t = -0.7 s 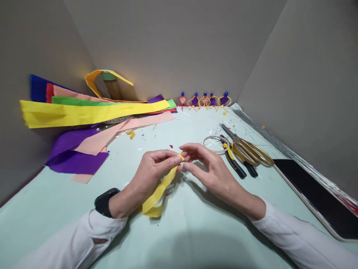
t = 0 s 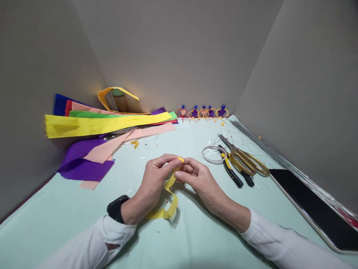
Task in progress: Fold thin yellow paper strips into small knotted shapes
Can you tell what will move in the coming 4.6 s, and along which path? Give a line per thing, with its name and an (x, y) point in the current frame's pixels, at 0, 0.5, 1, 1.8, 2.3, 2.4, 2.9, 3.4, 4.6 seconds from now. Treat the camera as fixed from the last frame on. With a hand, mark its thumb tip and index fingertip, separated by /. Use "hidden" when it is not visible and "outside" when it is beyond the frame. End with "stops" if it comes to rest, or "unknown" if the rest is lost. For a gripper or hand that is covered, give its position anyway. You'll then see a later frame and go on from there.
thin yellow paper strip: (170, 190) (161, 189) (156, 195) (160, 198) (164, 203) (164, 205) (164, 207) (159, 197) (163, 199)
left hand: (183, 160)/(184, 162) (184, 161)/(182, 167) (186, 174)/(181, 180) (181, 173)/(178, 181) (179, 175)/(176, 184) (180, 175)/(177, 185) (181, 177)/(178, 185) (185, 174)/(177, 180) (185, 173)/(179, 182)
right hand: (175, 173)/(176, 167) (182, 164)/(179, 159) (182, 173)/(181, 171) (181, 175)/(180, 173) (183, 179)/(182, 181) (184, 179)/(183, 182) (185, 179)/(179, 179) (182, 174)/(179, 169) (183, 176)/(177, 172)

